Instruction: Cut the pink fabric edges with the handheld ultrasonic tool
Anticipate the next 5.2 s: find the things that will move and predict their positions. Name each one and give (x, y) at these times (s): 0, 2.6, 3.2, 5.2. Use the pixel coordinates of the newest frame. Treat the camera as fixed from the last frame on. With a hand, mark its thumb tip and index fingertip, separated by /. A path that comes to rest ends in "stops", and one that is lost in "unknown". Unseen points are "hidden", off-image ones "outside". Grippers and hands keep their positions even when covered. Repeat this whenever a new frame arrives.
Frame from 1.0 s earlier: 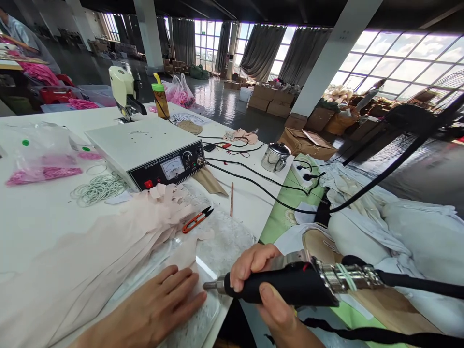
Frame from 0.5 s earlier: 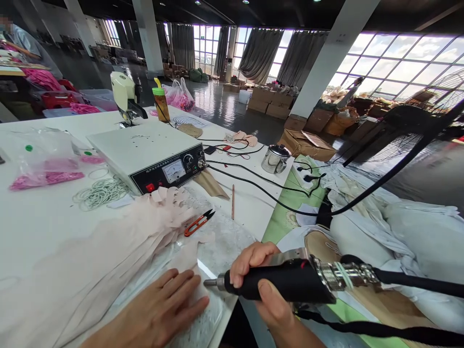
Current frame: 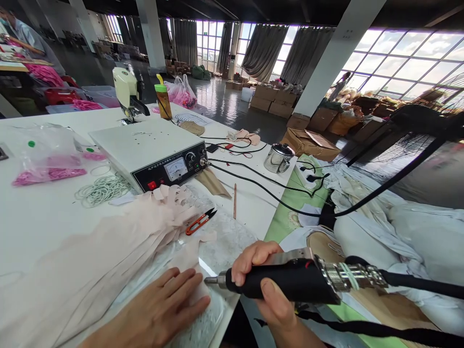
black handheld ultrasonic cutter: (291, 281) (314, 338) (293, 321) hidden
pale pink fabric piece: (173, 290) (177, 333) (181, 346) (182, 345)
left hand: (173, 307)/(210, 301) (182, 331)/(203, 312) stops
right hand: (264, 281)/(259, 266) (288, 329)/(270, 320) (278, 330)/(263, 307) unknown

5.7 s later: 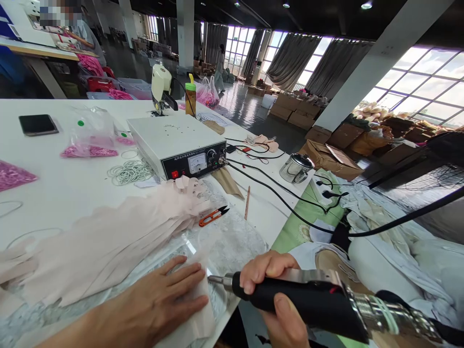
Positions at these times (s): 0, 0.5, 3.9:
black handheld ultrasonic cutter: (306, 304) (304, 323) (315, 340)
pale pink fabric piece: (188, 324) (185, 318) (188, 313)
left hand: (191, 309)/(208, 301) (187, 278)/(205, 272) (203, 269)/(224, 246)
right hand: (282, 295)/(273, 279) (284, 330)/(272, 301) (289, 347)/(282, 347)

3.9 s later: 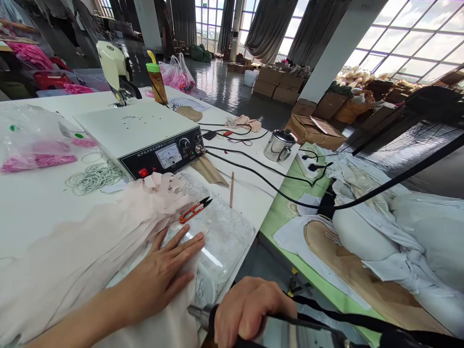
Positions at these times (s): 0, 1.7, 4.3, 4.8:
black handheld ultrasonic cutter: (290, 334) (282, 336) (280, 341) (289, 329)
left hand: (187, 268)/(206, 242) (187, 280)/(191, 278) (187, 283)/(194, 275) (187, 284)/(193, 275)
right hand: outside/(259, 345) outside outside unknown

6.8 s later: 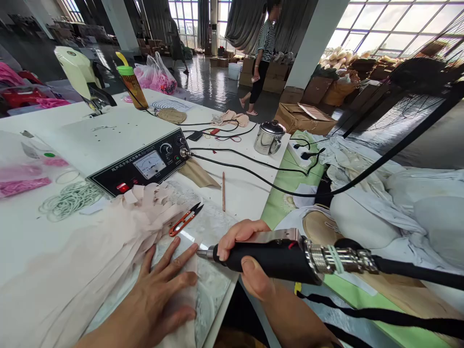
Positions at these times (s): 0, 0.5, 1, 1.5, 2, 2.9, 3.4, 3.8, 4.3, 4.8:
black handheld ultrasonic cutter: (274, 258) (283, 257) (279, 258) (282, 259) (287, 286) (286, 288) (284, 290) (276, 269) (275, 264) (273, 259)
left hand: (187, 302)/(190, 287) (187, 299)/(190, 286) (191, 303)/(190, 284) (192, 307)/(189, 286) (194, 311)/(192, 289) (196, 314)/(193, 293) (196, 313)/(195, 290) (196, 312)/(192, 291) stops
right hand: (242, 259)/(243, 241) (251, 262)/(249, 243) (248, 270)/(246, 248) (246, 268)/(246, 251) (257, 301)/(250, 277) (263, 293)/(252, 279) (256, 299)/(248, 279) (250, 270)/(245, 253) (241, 267)/(240, 249) (242, 265)/(239, 245)

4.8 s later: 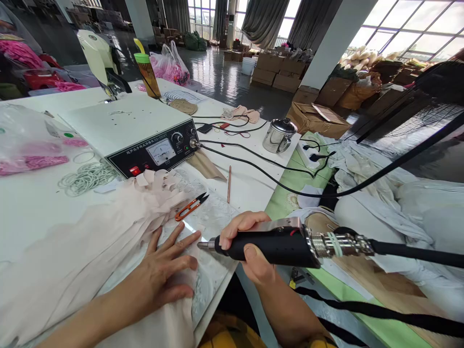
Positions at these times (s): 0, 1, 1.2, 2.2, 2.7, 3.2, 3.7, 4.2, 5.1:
black handheld ultrasonic cutter: (276, 245) (287, 271) (284, 266) (288, 275) (281, 276) (289, 270) (282, 262) (302, 265) (283, 255)
left hand: (193, 289)/(189, 271) (194, 293)/(191, 273) (194, 292)/(190, 273) (194, 293)/(191, 274) (196, 293)/(192, 274) (195, 293)/(191, 273) (194, 292)/(191, 273) (192, 288)/(191, 274) (140, 320)/(164, 302)
right hand: (245, 247)/(244, 230) (259, 274)/(254, 257) (259, 269)/(254, 253) (263, 280)/(257, 263) (254, 281)/(247, 262) (261, 268)/(257, 255) (258, 265)/(250, 250) (275, 264)/(265, 249) (264, 244)/(256, 231)

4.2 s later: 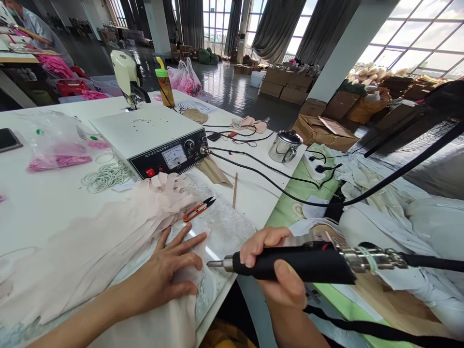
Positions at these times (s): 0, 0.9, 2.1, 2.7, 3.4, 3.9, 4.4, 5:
black handheld ultrasonic cutter: (303, 263) (285, 257) (163, 333) stops
pale pink fabric piece: (165, 319) (157, 333) outside hidden hidden hidden hidden hidden
left hand: (196, 287)/(195, 274) (147, 312)/(169, 297) unknown
right hand: (278, 262)/(269, 249) (268, 246)/(261, 233) (131, 344)/(136, 321) outside outside outside outside outside

